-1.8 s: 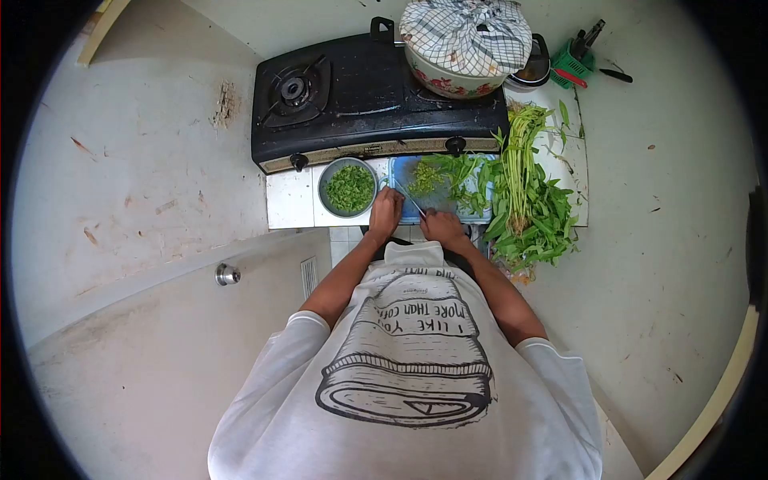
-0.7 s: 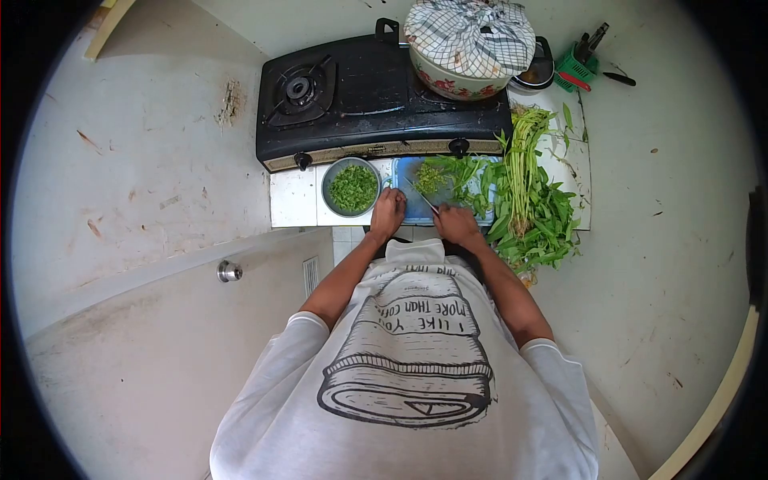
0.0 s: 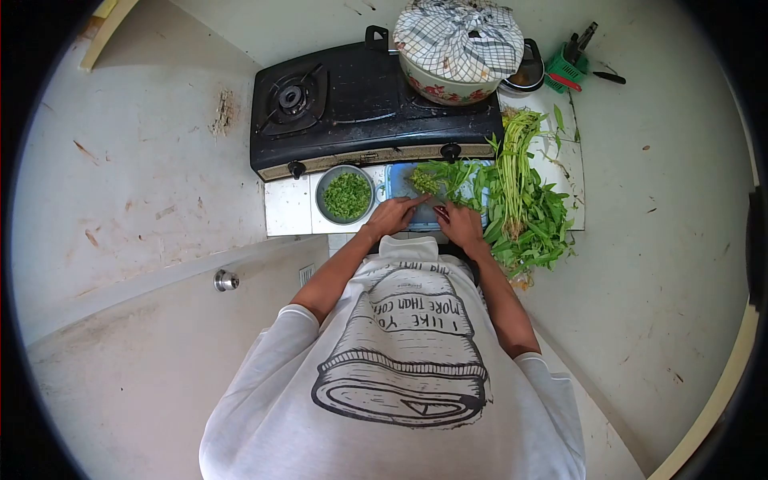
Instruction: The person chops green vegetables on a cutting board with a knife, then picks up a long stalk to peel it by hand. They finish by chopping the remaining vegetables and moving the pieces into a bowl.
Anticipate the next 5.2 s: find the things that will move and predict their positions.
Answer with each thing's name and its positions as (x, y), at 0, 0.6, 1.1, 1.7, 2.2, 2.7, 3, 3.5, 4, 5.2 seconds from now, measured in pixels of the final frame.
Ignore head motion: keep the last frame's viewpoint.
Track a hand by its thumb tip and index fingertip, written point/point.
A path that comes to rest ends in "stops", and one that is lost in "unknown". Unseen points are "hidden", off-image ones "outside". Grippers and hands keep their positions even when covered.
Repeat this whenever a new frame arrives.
red-handled kitchen knife: (430, 203) (441, 208) (435, 209) (472, 218) (472, 225) (473, 218) (477, 223) (479, 229) (482, 208) (504, 174)
short green stem: hidden hidden hidden hidden hidden hidden hidden (439, 180) (436, 183) (470, 185)
left hand: (413, 211)/(429, 193) (409, 203)/(418, 178) (404, 201)/(410, 178) (431, 192)/(437, 184) (425, 179)/(427, 174) (431, 178)/(436, 176) (441, 183)/(447, 178) (436, 183)/(443, 180) (440, 186)/(442, 182) (457, 183)/(460, 178)
right hand: (440, 217)/(449, 210) (449, 225)/(460, 222) (443, 226)/(456, 221) (469, 235)/(480, 246) (466, 239)/(474, 249) (467, 230)/(475, 240) (470, 234)/(478, 243) (472, 243)/(479, 254) (471, 221)/(476, 230) (480, 191)/(488, 193)

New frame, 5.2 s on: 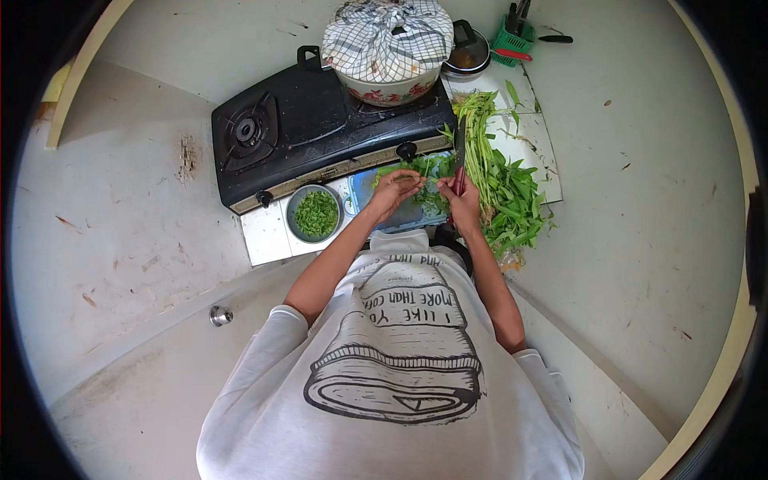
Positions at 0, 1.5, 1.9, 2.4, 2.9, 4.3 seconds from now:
red-handled kitchen knife: (461, 162) (414, 157) (419, 161) (413, 161) (402, 169) (389, 220)
short green stem: (428, 180) (397, 187) (396, 193) (395, 198) (389, 206) (369, 212)
left hand: (415, 181)/(418, 175) (387, 191)/(393, 183) (388, 192)/(389, 185) (395, 201)/(395, 197) (385, 205)/(388, 203) (364, 217)/(366, 212)
right hand: (439, 184)/(448, 185) (397, 189)/(407, 189) (401, 191)/(411, 190) (398, 196)/(409, 194) (391, 202)/(400, 198) (399, 234)/(412, 233)

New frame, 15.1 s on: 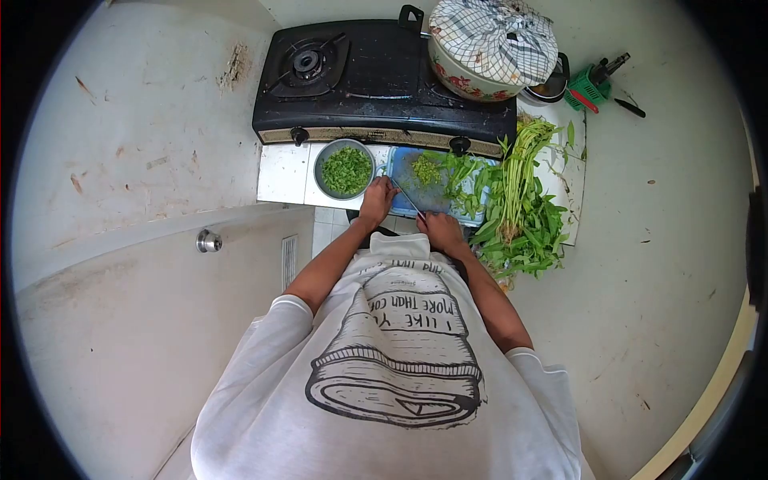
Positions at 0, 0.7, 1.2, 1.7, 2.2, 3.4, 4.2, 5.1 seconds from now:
red-handled kitchen knife: (412, 202) (412, 203) (412, 203) (418, 197) (418, 200) (436, 202) (471, 229) (476, 242)
left hand: (397, 190)/(390, 188) (397, 189)/(389, 187) (397, 190)/(390, 186) (397, 193)/(387, 191) (394, 198)/(386, 196) (414, 184)/(423, 169) (453, 200)/(463, 193) (466, 183)/(472, 182)
right hand: (418, 220)/(429, 222) (419, 219)/(430, 223) (418, 220)/(429, 222) (422, 213)/(433, 217) (421, 215)/(432, 215) (438, 222)/(448, 228) (464, 249)/(463, 261) (469, 254)/(466, 266)

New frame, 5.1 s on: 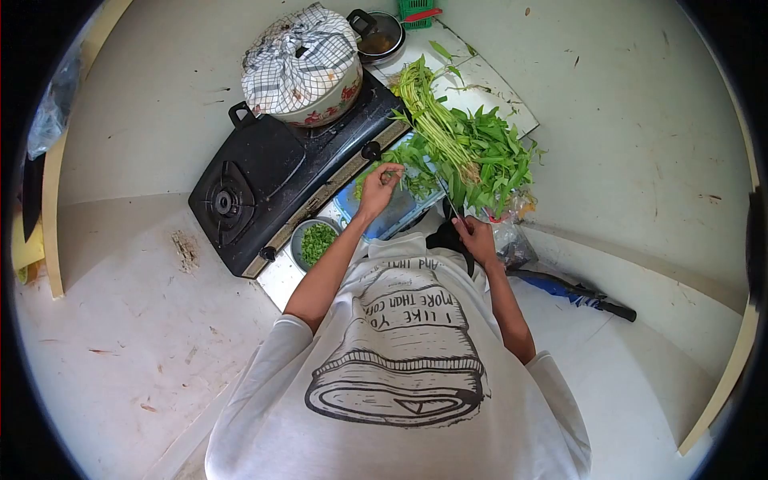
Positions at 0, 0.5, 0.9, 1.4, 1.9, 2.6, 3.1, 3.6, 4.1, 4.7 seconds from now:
red-handled kitchen knife: (452, 206) (435, 203) (407, 214) (383, 216) (391, 214) stops
long leafy green stalk: (397, 172) (386, 180) (368, 188) (327, 212) (335, 207) (349, 190) (357, 178) (389, 198) (427, 176) (398, 179)
left hand: (398, 175)/(402, 169) (383, 179)/(385, 172) (366, 197)/(360, 181) (332, 222)/(319, 206) (339, 216)/(321, 202) (351, 207)/(342, 192) (361, 208)/(362, 200) (381, 211)/(382, 205) (400, 175)/(401, 169) (390, 158)/(391, 148)
right hand: (455, 221)/(464, 231) (442, 218)/(451, 217) (424, 223)/(423, 213) (397, 220)/(391, 212) (356, 218)/(350, 208) (369, 209)/(366, 205) (369, 199)/(365, 195) (394, 206)/(394, 202) (431, 192)/(431, 190) (407, 199)/(408, 189)

